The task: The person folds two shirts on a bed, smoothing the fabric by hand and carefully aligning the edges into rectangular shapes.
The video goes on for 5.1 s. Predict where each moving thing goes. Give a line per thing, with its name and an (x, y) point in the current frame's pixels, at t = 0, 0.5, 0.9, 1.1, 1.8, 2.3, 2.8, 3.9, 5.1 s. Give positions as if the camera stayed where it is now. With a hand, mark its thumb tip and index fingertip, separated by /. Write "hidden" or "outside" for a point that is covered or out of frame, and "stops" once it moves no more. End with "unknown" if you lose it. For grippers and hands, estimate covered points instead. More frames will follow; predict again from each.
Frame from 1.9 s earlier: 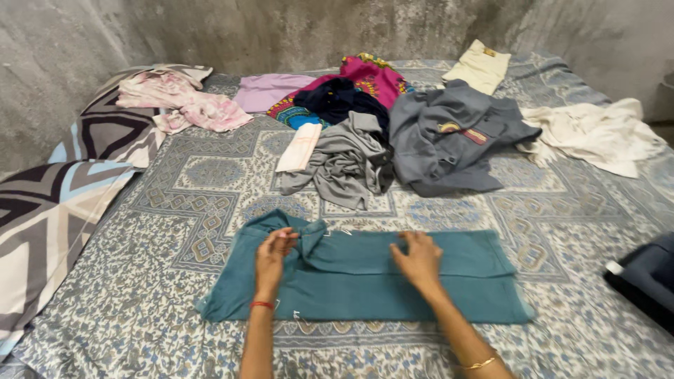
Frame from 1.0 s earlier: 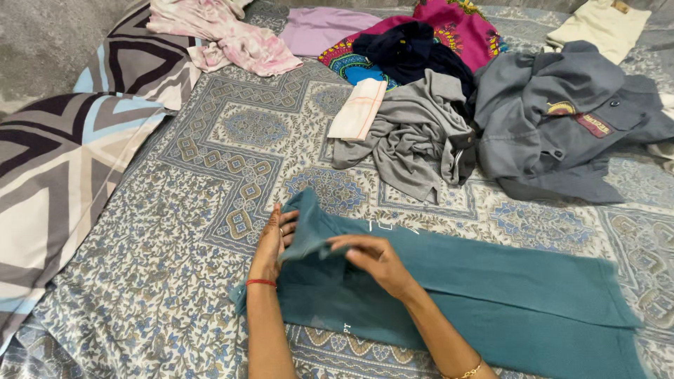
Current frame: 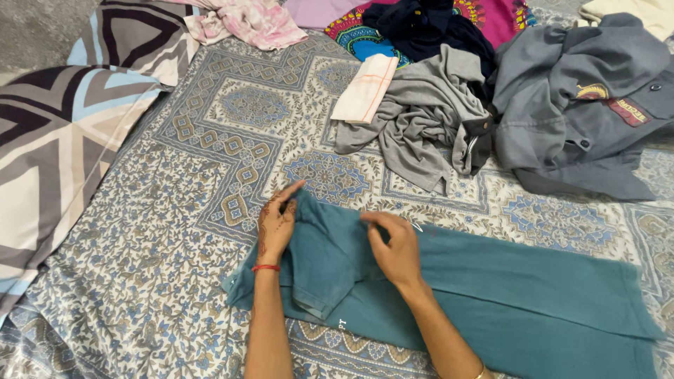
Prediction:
teal T-shirt with white print: (437, 290) (438, 287) (438, 289) (427, 287) (419, 287) (419, 287) (423, 288) (436, 287) (415, 292)
left hand: (296, 200)/(301, 179) (287, 201)/(274, 171) (275, 224)/(263, 204) (283, 249)/(268, 242) (282, 262)/(269, 259) (255, 270)/(254, 252) (256, 269)/(248, 240) (332, 208)/(315, 184) (471, 248)/(485, 225)
right hand: (371, 226)/(365, 217) (378, 223)/(374, 215) (368, 226)/(364, 216) (326, 257)/(323, 248) (304, 292)/(295, 281) (306, 311)/(300, 285) (314, 301)/(307, 295) (385, 255)/(413, 223) (607, 305)/(625, 304)

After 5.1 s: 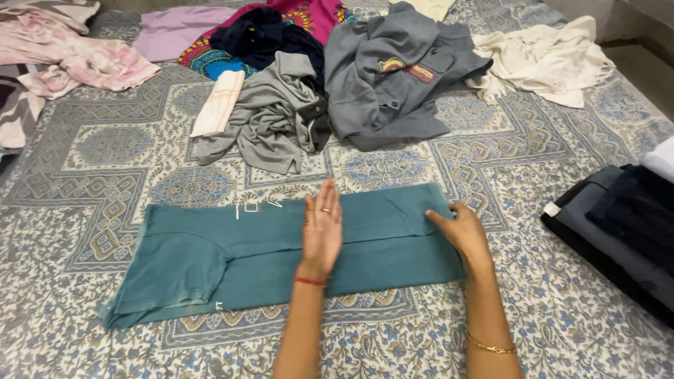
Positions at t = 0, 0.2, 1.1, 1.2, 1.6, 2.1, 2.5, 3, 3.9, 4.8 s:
teal T-shirt with white print: (290, 253) (296, 253) (255, 258) (258, 257) (255, 255) (251, 256) (246, 257) (243, 255) (248, 252) (253, 249)
left hand: (309, 199)/(327, 181) (315, 206)/(334, 187) (322, 225)/(329, 219) (325, 225)/(335, 218) (312, 220)/(327, 209) (271, 217)/(296, 208) (270, 224)/(267, 203) (290, 237)/(277, 202) (280, 244)/(275, 211) (287, 253)/(281, 208)
right hand: (429, 212)/(447, 209) (431, 215)/(440, 209) (315, 231)/(311, 220) (331, 225)/(325, 216) (345, 220)/(338, 214) (335, 228)/(333, 221) (307, 270)/(310, 259) (295, 316)/(281, 274) (294, 264)/(299, 263) (285, 224)/(292, 217)

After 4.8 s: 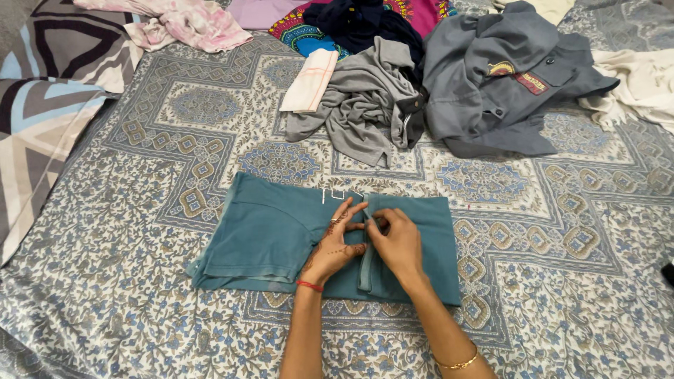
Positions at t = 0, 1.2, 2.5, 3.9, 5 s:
teal T-shirt with white print: (332, 240) (327, 241) (294, 238) (267, 229) (271, 237)
left hand: (365, 252)/(368, 204) (417, 256)/(391, 223) (239, 207)/(278, 189) (202, 246)/(186, 224) (272, 213)/(247, 199)
right hand: (369, 221)/(375, 215) (400, 226)/(412, 198) (334, 234)/(338, 183) (270, 254)/(280, 210) (307, 235)/(334, 201)

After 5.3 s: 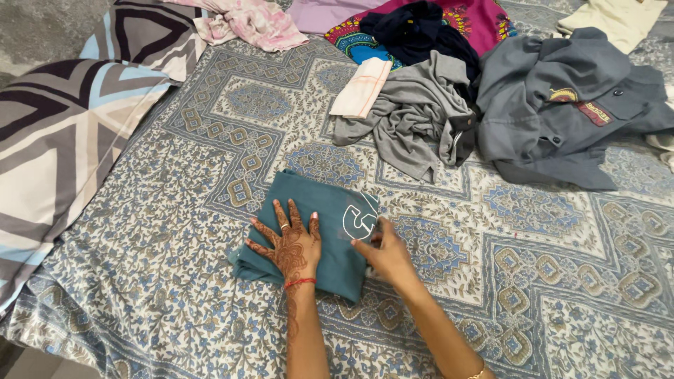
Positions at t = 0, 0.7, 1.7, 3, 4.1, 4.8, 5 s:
teal T-shirt with white print: (313, 236) (313, 234) (407, 246) (431, 250) (437, 263) stops
left hand: (316, 214)/(287, 199) (320, 212)/(294, 200) (372, 236)/(396, 223) (370, 223)/(369, 202) (384, 228)/(375, 220) (378, 229)/(374, 226) (376, 228)/(373, 225)
right hand: (354, 243)/(380, 217) (352, 242)/(353, 221) (443, 210)/(444, 194) (487, 259)/(484, 216) (450, 209)/(458, 208) (449, 209)/(459, 194) (438, 215)/(447, 196)

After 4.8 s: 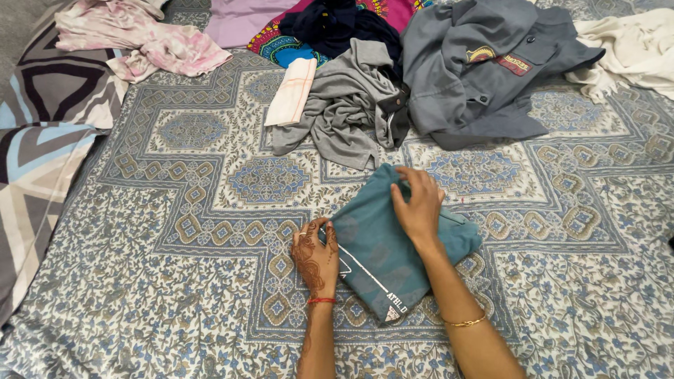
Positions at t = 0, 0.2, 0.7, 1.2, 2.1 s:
left hand: (329, 224)/(325, 222) (327, 224)/(325, 221) (370, 231)/(354, 206) (364, 233)/(346, 208) (341, 256)/(307, 242)
right hand: (393, 187)/(399, 170) (385, 196)/(389, 175) (364, 215)/(375, 182) (384, 204)/(401, 180) (452, 230)/(480, 216)

